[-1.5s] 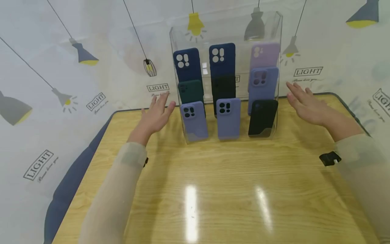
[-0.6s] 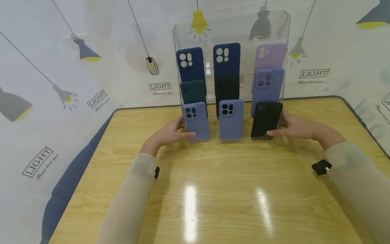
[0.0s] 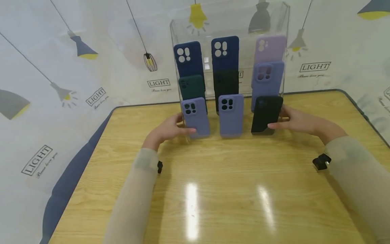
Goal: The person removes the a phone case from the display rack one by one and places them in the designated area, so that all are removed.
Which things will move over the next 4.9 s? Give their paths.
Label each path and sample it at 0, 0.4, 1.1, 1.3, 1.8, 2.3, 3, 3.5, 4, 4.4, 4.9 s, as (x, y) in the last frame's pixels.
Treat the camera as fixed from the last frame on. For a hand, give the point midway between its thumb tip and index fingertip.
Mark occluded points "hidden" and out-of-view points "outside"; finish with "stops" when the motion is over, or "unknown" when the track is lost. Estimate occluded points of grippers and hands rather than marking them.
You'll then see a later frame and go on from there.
left hand: (192, 122) (192, 122) (193, 122) (193, 123) (192, 122) (189, 114) (188, 107) stops
right hand: (266, 115) (266, 118) (266, 122) (266, 124) (265, 124) (265, 123) stops

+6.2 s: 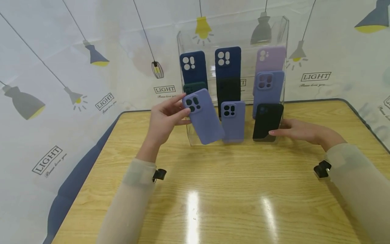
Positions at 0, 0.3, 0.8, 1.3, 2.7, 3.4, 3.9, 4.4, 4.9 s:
lavender-blue phone case: (204, 117) (225, 134) (257, 164) (281, 179) (292, 178) stops
left hand: (189, 104) (210, 117) (245, 142) (266, 154) (275, 157) (235, 115) (228, 112) (225, 112) (224, 113)

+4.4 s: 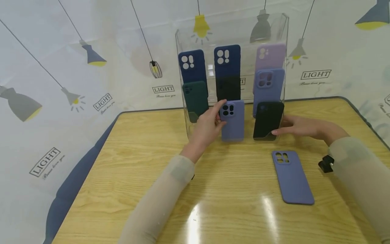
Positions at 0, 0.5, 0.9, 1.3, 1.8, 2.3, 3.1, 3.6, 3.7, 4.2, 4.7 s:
lavender-blue phone case: (232, 121) (232, 120) (226, 106) (237, 126) (256, 169) (260, 177) (262, 177) stops
left hand: (225, 112) (224, 113) (216, 102) (227, 114) (247, 151) (248, 159) (251, 160) (251, 159) (252, 159) (252, 159) (257, 126)

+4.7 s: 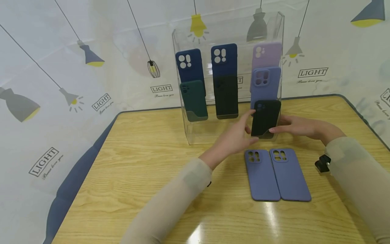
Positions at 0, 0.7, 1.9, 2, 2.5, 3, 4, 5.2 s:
black phone case: (266, 119) (266, 119) (265, 119) (266, 119) (263, 114) (255, 103) (227, 161) (235, 176)
left hand: (255, 124) (258, 110) (255, 113) (254, 113) (252, 107) (243, 97) (218, 145) (225, 160)

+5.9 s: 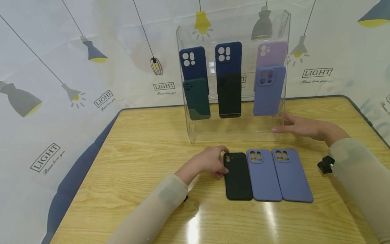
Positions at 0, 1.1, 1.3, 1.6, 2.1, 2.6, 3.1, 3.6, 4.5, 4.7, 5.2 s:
lavender-blue phone case: (269, 91) (269, 91) (269, 91) (269, 91) (269, 91) (269, 91) (270, 91) (270, 92) (267, 81) (259, 80) (237, 94)
left hand: (228, 160) (229, 157) (231, 146) (243, 117) (257, 87) (257, 80) (257, 84) (256, 85) (250, 76) (243, 74) (222, 88)

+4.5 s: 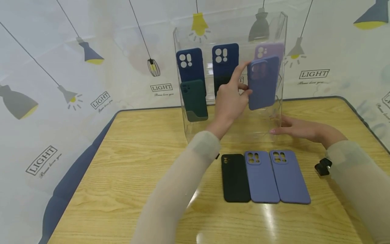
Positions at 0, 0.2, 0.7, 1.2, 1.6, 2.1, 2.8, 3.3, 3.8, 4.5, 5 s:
lavender-blue phone case: (263, 83) (255, 81) (234, 96) (216, 126) (206, 146) (205, 164) (207, 175) (209, 176) stops
left hand: (248, 78) (240, 76) (219, 90) (204, 114) (195, 133) (196, 149) (198, 160) (199, 161) (201, 160) stops

